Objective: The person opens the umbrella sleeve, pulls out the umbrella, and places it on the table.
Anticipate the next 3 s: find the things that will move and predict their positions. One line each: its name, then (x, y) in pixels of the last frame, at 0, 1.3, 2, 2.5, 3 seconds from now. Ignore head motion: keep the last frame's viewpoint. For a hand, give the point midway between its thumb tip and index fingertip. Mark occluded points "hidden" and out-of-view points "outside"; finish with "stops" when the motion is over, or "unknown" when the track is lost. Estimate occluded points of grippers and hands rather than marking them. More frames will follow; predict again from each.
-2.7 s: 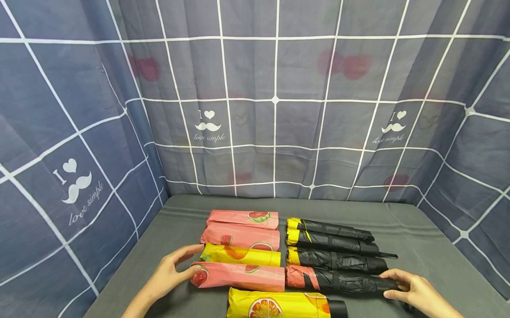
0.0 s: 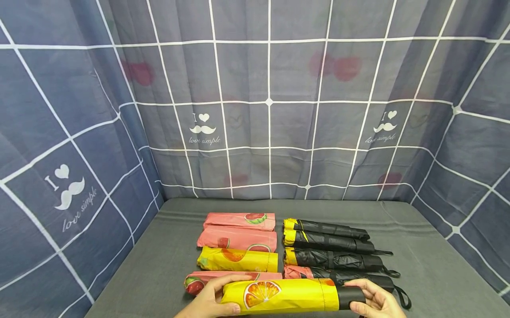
yellow orange-print umbrella sleeve: (280, 296) (256, 289) (231, 303) (238, 309) hidden
black folded umbrella with yellow trim: (347, 298) (350, 290) (357, 294) (351, 299) hidden
left hand: (242, 290) (207, 288) (187, 289) (196, 298) unknown

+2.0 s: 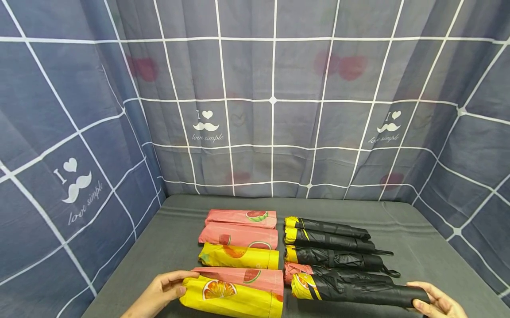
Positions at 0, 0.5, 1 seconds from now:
left hand: (189, 284) (197, 293) unknown
right hand: (413, 297) (401, 296) unknown

